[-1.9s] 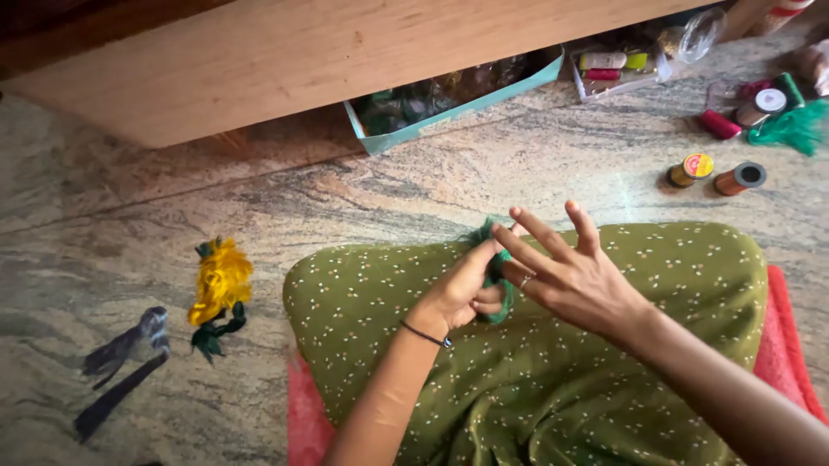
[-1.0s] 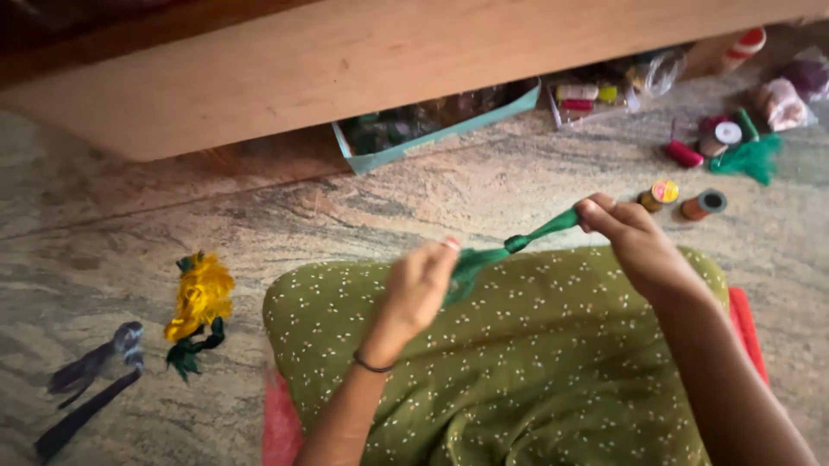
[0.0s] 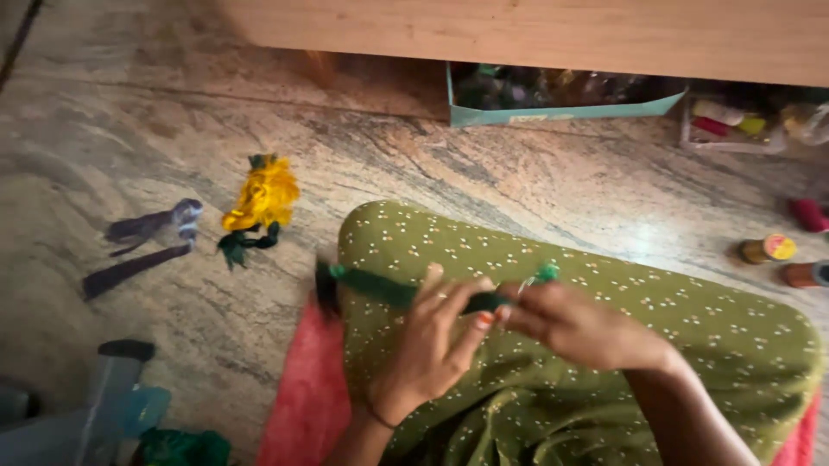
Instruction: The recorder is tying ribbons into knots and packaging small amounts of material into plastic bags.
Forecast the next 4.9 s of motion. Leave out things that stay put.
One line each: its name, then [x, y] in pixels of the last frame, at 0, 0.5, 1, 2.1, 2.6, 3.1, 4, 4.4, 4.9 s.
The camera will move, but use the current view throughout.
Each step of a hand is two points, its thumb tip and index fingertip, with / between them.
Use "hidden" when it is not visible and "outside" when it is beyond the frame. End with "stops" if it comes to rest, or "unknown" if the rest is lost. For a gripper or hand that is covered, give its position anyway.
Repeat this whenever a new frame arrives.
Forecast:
green thread skein: [421, 295] [526, 369] [520, 306] [507, 313] [537, 280] [530, 284] [540, 296] [524, 311] [474, 282]
left hand: [475, 313]/[474, 274] [548, 415]/[548, 407] [516, 283]/[562, 303] [521, 292]/[538, 330] [545, 249]/[540, 252] [463, 266]/[488, 293] [534, 286]/[552, 330] [513, 302]/[527, 349] [407, 256]/[406, 249]
right hand: [504, 322]/[490, 322] [535, 344]/[533, 353] [553, 326]/[566, 309] [526, 343]/[515, 329] [564, 328]/[553, 333] [688, 302]/[639, 321] [526, 326]/[517, 351] [527, 323]/[527, 282] [594, 293]/[592, 320]

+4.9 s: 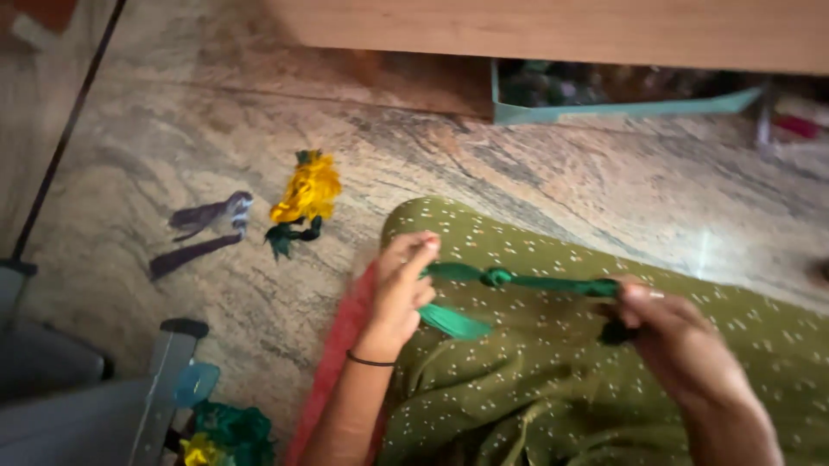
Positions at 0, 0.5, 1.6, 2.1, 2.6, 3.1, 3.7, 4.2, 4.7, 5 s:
green thread skein: [503, 278] [399, 290] [311, 313] stops
lavender-grey thread skein: [214, 224] [214, 224] [214, 224] [233, 212] [195, 176] [346, 221] [541, 250] [574, 263] [602, 267] [604, 292]
left hand: [436, 250]/[436, 243] [316, 312]/[317, 321] [267, 243]/[265, 241] [249, 213]/[247, 214] [215, 163]/[218, 164] [339, 165]/[342, 166] [506, 204]/[556, 236] [557, 255]/[582, 289] [568, 268]/[602, 302] [572, 280]/[601, 295]
right hand: [628, 296]/[626, 324] [511, 254]/[488, 258] unknown

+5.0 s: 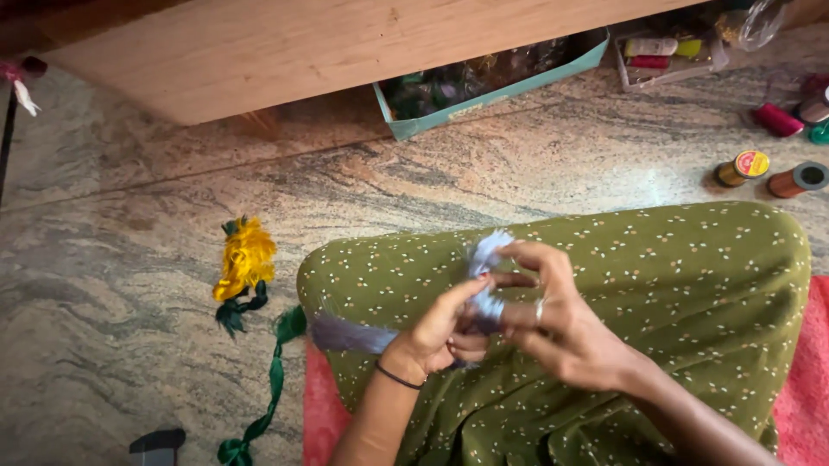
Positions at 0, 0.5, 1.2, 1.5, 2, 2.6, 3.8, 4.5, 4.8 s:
lavender-grey thread skein: [483, 291] [470, 276] [510, 306] [466, 272] [445, 245] [521, 235] [484, 264] [513, 271] [556, 264]
left hand: [476, 278]/[506, 284] [453, 256]/[484, 256] [529, 260]/[520, 251] [471, 217]/[480, 193] [433, 181]/[440, 188] [416, 271]/[438, 299] [461, 260]/[503, 288] [445, 260]/[474, 278] [453, 267]/[454, 284]
right hand: [524, 327]/[494, 310] [511, 306]/[492, 289] [508, 310]/[506, 299] [521, 310]/[519, 298] [486, 273]/[477, 253] [635, 198]/[630, 214] [500, 292]/[500, 271] [593, 260]/[578, 281] [680, 234]/[680, 245]

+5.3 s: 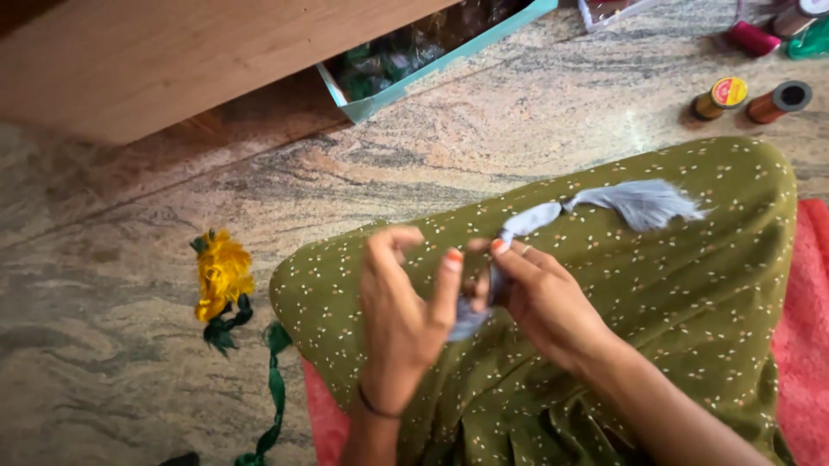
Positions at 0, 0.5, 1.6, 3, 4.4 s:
green thread skein: [276, 388] [276, 388] [276, 388] [276, 388] [246, 328]
lavender-grey thread skein: [525, 227] [489, 293] [452, 267] [448, 339] [238, 300]
yellow and dark green thread bundle: [223, 280] [223, 280] [223, 280] [223, 280] [232, 252]
left hand: [464, 258]/[424, 236] [458, 312]/[456, 321] [432, 264]/[473, 284] [425, 318]/[429, 338] [215, 289]/[205, 285]
right hand: [501, 253]/[474, 257] [549, 296]/[538, 302] [473, 259]/[468, 242] [471, 331]/[469, 318] [454, 272]/[452, 267]

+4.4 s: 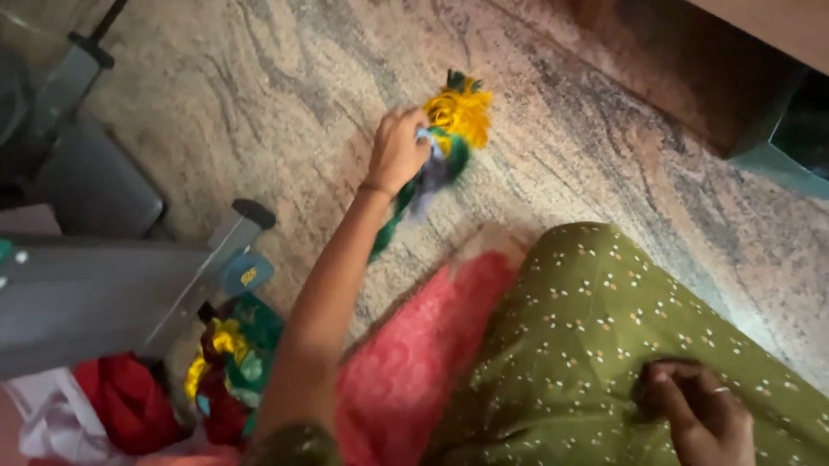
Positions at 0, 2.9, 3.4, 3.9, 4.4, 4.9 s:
green thread skein: [408, 194] hidden hidden hidden hidden [421, 327]
right hand: [663, 381]/[663, 373] outside outside outside outside outside

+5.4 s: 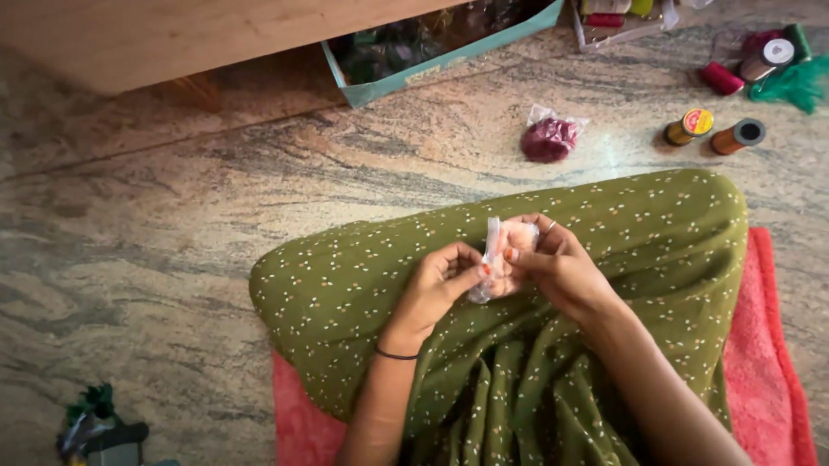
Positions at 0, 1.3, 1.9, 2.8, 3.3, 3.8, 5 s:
small plastic bag of pale pink material: [505, 254] [488, 238] [487, 240] [481, 223] [488, 242] [481, 211] [469, 225]
left hand: [484, 271]/[483, 265] [490, 264]/[493, 254] [495, 271]/[496, 260] [493, 253]/[492, 250] [484, 290]/[479, 290] [482, 273]/[481, 267] [464, 246]/[470, 238]
right hand: [511, 254]/[508, 228] [506, 259]/[503, 248] [510, 258]/[515, 255] [512, 222]/[510, 223] [583, 22]/[589, 20] [566, 33]/[577, 15] [523, 235]/[522, 224]

